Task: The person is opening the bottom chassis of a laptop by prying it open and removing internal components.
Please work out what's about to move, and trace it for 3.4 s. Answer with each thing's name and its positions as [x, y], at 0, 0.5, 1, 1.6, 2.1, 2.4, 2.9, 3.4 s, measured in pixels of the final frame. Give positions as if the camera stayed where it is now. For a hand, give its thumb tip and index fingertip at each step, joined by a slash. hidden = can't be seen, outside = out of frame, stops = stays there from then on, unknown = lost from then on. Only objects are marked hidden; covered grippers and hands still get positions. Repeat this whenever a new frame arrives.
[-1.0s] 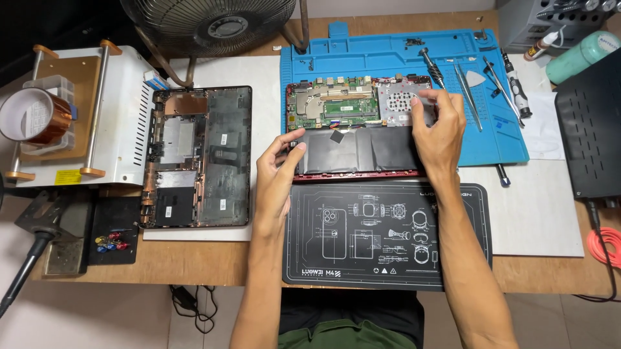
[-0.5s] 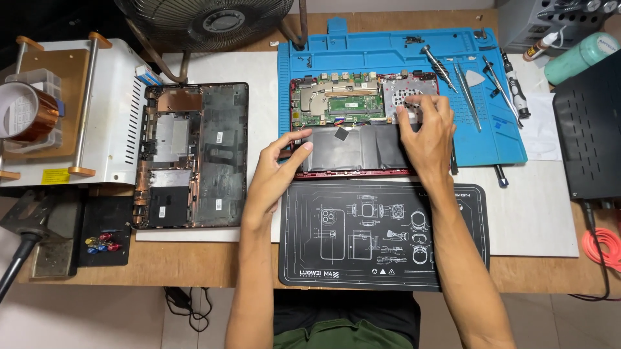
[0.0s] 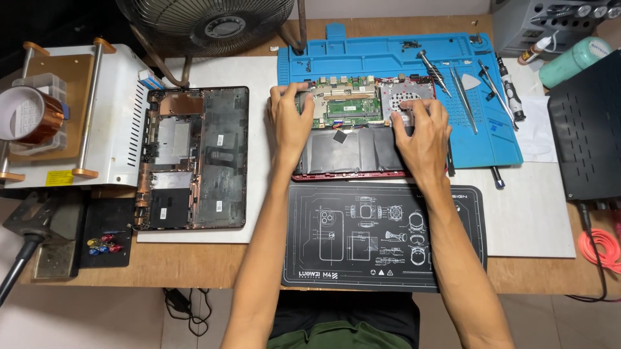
left hand: [308, 97]/[306, 87] [304, 85]/[305, 82] [307, 92]/[307, 85] stops

